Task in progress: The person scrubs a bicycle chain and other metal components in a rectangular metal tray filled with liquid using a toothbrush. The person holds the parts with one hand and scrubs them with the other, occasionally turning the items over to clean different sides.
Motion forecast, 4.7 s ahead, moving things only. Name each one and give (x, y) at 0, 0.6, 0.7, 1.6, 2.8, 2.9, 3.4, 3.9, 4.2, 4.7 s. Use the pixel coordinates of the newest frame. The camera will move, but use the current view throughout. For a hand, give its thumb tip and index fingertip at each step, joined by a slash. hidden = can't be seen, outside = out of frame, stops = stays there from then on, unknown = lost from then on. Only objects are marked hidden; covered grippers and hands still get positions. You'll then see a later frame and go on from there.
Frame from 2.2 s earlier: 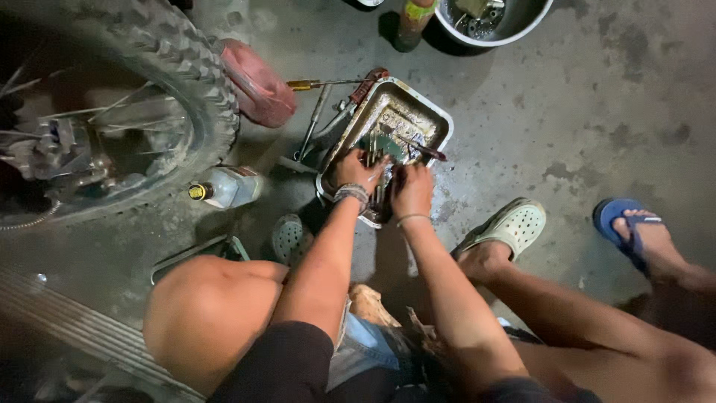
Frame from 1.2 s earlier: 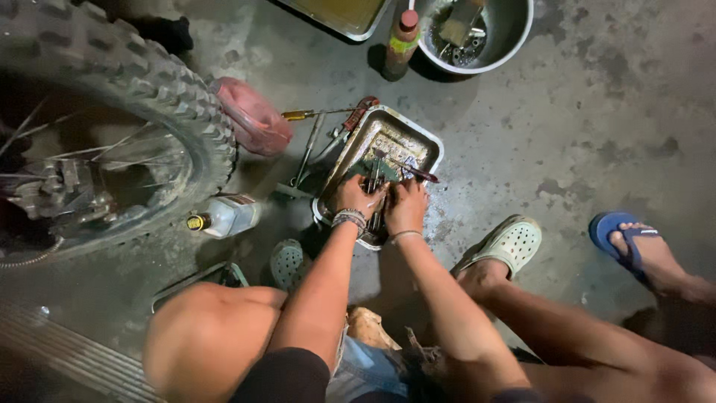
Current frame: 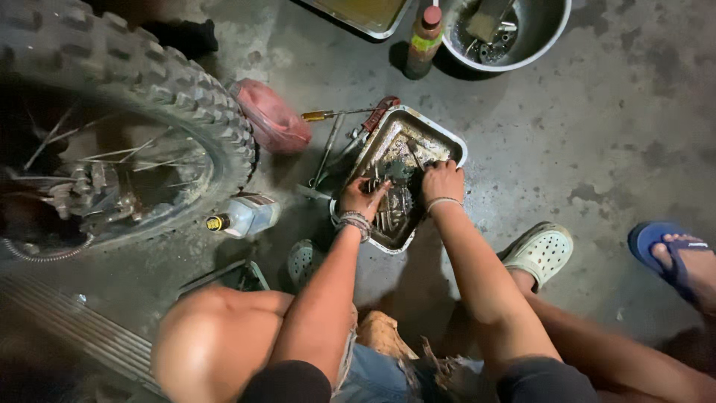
dark red toothbrush: (421, 165) (413, 172) (414, 176) (408, 191) (402, 220) (401, 220) (401, 204) (399, 211) (401, 206) (399, 217)
right hand: (430, 172)/(430, 176) (424, 195)/(425, 184) (424, 201)/(422, 179) (414, 202)/(417, 202) (403, 246)/(400, 211) (407, 244)/(403, 211) (410, 231)/(400, 194) (408, 244)/(397, 206) (408, 236)/(398, 196) (406, 248)/(397, 210)

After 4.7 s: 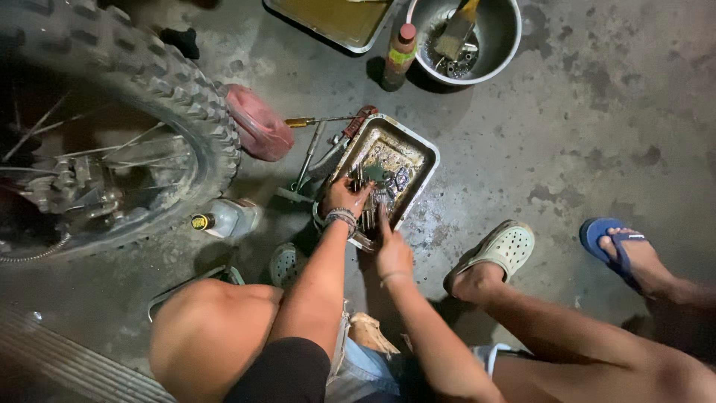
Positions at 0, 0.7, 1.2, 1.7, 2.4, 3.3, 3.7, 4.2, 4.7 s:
dark red toothbrush: (381, 215) (385, 211) (382, 214) (381, 198) (387, 191) (384, 215) stops
right hand: (388, 245)/(378, 210) (390, 243)/(382, 203) (390, 244)/(377, 209) (389, 219)/(377, 190) (392, 220)/(382, 183) (392, 244)/(381, 211) stops

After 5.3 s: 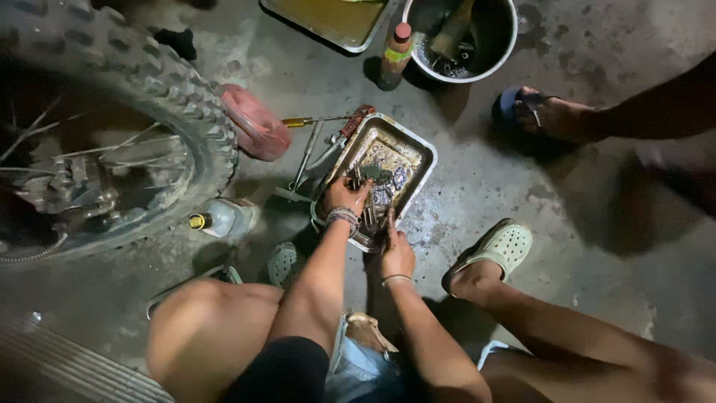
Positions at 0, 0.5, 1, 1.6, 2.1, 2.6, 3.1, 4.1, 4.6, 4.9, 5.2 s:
dark red toothbrush: (390, 219) (381, 221) (386, 210) (388, 210) (383, 199) (381, 192) (383, 202) (387, 222) (382, 221) (382, 214) (382, 205)
right hand: (392, 244)/(391, 212) (386, 245)/(379, 220) (392, 242)/(385, 210) (392, 240)/(387, 206) (391, 229)/(381, 196) (391, 221)/(377, 194) (394, 231)/(382, 197) (397, 252)/(386, 222) (385, 249)/(379, 222) (391, 245)/(382, 209) (391, 232)/(381, 200)

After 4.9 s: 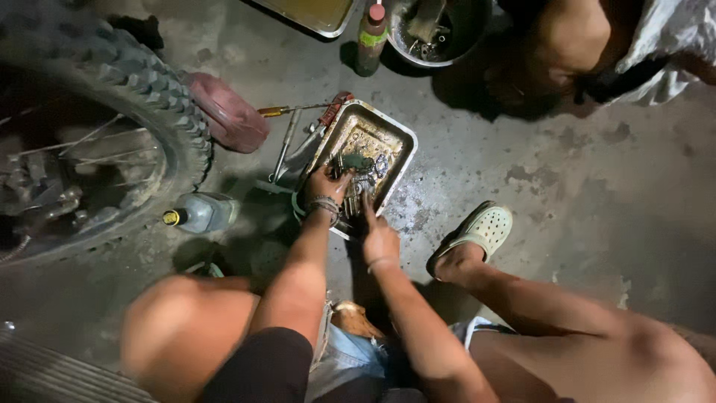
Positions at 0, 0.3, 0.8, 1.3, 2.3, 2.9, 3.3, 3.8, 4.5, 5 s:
dark red toothbrush: (365, 203) (365, 193) (363, 189) (364, 189) (366, 203) (369, 197) (367, 193) (364, 182) (370, 185) (369, 186)
right hand: (375, 233)/(365, 198) (375, 220)/(364, 188) (371, 218)/(362, 184) (373, 219)/(366, 192) (371, 230)/(365, 201) (377, 228)/(366, 197) (370, 225)/(365, 189) (375, 210)/(360, 178) (381, 215)/(368, 179) (376, 216)/(365, 188)

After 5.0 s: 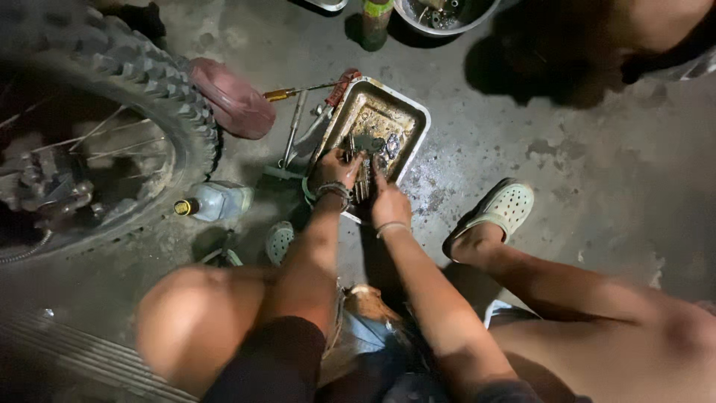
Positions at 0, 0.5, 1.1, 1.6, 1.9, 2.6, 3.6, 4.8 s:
dark red toothbrush: (376, 168) (370, 174) (375, 191) (379, 173) (375, 176) (377, 186) (376, 160) (379, 175)
left hand: (359, 150)/(350, 157) (342, 155)/(342, 162) (364, 155)/(351, 156) (356, 156)/(351, 157) (361, 155)/(349, 160) (363, 155)/(353, 155) (362, 154)/(353, 158) (361, 149)/(349, 156)
right hand: (385, 198)/(372, 170) (383, 206)/(369, 175) (378, 217)/(373, 183) (381, 199)/(378, 167) (377, 203)/(374, 167) (377, 211)/(376, 179) (386, 189)/(373, 156) (386, 205)/(377, 172)

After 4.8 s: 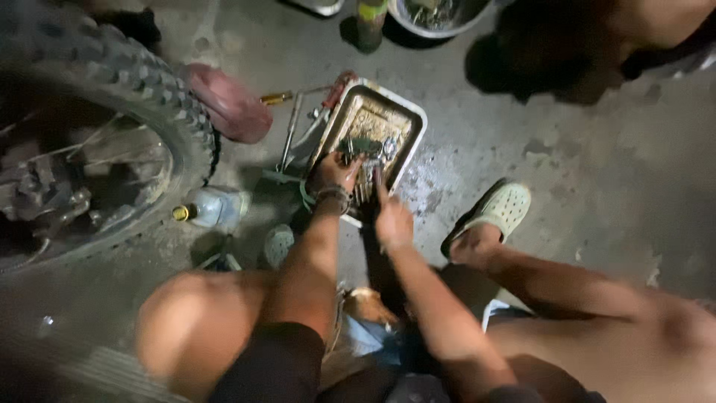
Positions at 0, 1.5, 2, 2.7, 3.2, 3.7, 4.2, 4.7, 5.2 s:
dark red toothbrush: (378, 179) (381, 165) (376, 200) (382, 197) (385, 196) (382, 180) (378, 159) (387, 158) (392, 151)
right hand: (385, 209)/(376, 176) (386, 189)/(377, 157) (382, 228)/(377, 204) (389, 223)/(381, 199) (385, 203)/(382, 194) (381, 191)/(380, 179) (376, 175)/(375, 163) (393, 180)/(391, 172) (406, 169)/(389, 157)

